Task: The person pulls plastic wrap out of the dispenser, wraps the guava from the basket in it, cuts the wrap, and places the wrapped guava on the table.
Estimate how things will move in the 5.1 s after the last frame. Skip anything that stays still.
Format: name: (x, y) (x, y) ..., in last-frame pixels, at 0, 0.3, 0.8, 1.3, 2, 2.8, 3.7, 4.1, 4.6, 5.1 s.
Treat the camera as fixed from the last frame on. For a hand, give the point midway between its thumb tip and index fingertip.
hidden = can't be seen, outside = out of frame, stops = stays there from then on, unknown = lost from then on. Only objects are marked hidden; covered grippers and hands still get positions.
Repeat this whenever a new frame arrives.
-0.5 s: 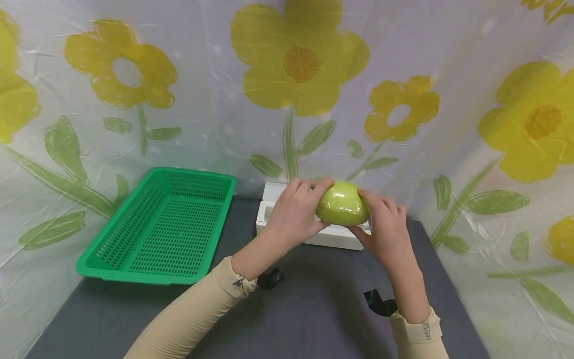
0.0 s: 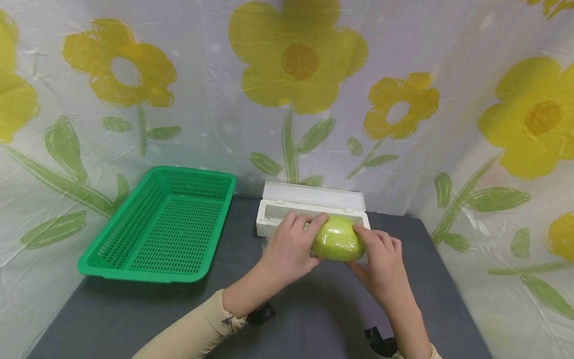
green guava: (338, 238) (336, 254) (330, 276) (320, 282) (317, 277) (320, 271) (317, 264) (316, 262) (316, 257) (316, 253)
clear plastic wrap sheet: (326, 244) (321, 255) (319, 255) (315, 256) (314, 259) (319, 260) (317, 260) (316, 259) (316, 255) (316, 252)
left hand: (319, 236) (317, 251) (314, 274) (307, 283) (302, 279) (311, 271) (306, 263) (306, 261) (312, 255) (310, 251)
right hand: (346, 244) (343, 259) (337, 278) (325, 284) (320, 279) (318, 272) (312, 266) (313, 264) (313, 257) (313, 251)

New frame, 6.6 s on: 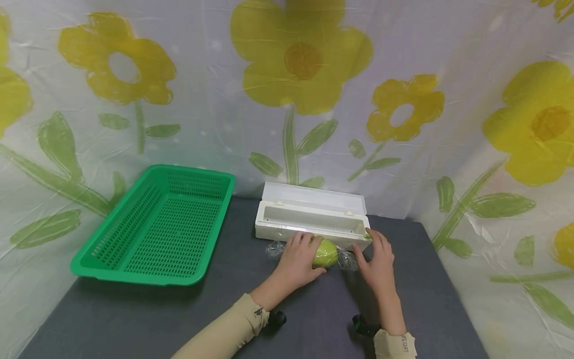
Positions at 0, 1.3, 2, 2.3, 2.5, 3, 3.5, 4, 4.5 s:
clear plastic wrap sheet: (323, 253) (307, 244) stops
left hand: (318, 253) (347, 236) (360, 237) (359, 238) (361, 236) stops

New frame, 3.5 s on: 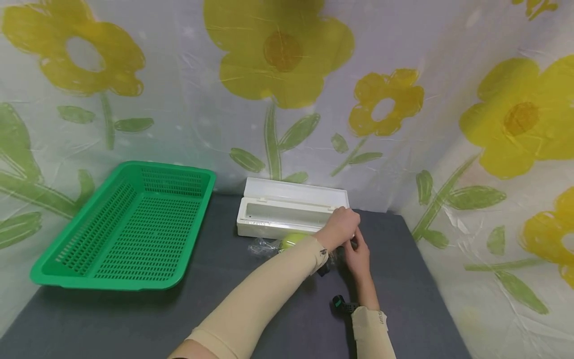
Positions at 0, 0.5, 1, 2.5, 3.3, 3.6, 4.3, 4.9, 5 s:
left hand: (347, 227) (345, 227) (343, 227) (305, 225) (292, 225) (287, 225) (271, 221) (259, 223) (259, 223)

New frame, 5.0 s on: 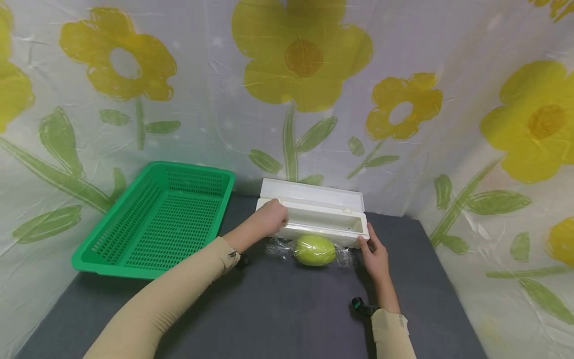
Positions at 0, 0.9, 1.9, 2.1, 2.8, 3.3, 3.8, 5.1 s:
green guava: (315, 250) (315, 250) (315, 250) (315, 250) (315, 250) (315, 250) (315, 250) (320, 265)
clear plastic wrap sheet: (314, 250) (314, 250) (314, 250) (314, 250) (322, 247) (318, 250) (319, 254) (325, 273)
left hand: (275, 222) (258, 219) (262, 221) (273, 224) (275, 227) (274, 227) (272, 229) (277, 244)
right hand: (358, 229) (359, 229) (359, 231) (356, 230) (347, 233) (346, 235) (348, 237) (355, 247)

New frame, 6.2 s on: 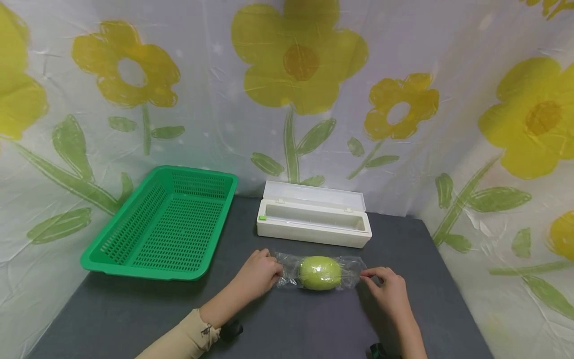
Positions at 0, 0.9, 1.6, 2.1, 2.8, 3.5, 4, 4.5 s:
green guava: (320, 273) (321, 282) (321, 282) (321, 283) (320, 286) (308, 271) stops
clear plastic wrap sheet: (319, 272) (321, 281) (321, 282) (322, 282) (320, 285) (308, 271) stops
left hand: (276, 275) (280, 283) (319, 275) (316, 288) (304, 285) (288, 264) (302, 270) (297, 269)
right hand: (356, 275) (350, 287) (328, 259) (313, 274) (320, 290) (309, 277) (300, 271) (302, 272)

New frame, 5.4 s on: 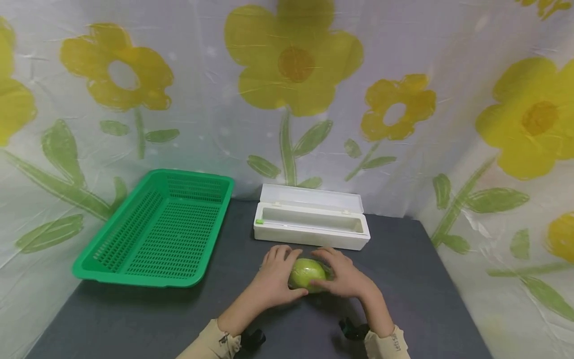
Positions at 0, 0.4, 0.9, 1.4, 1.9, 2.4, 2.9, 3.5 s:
clear plastic wrap sheet: (308, 274) (307, 275) (311, 279) (306, 284) (302, 287) stops

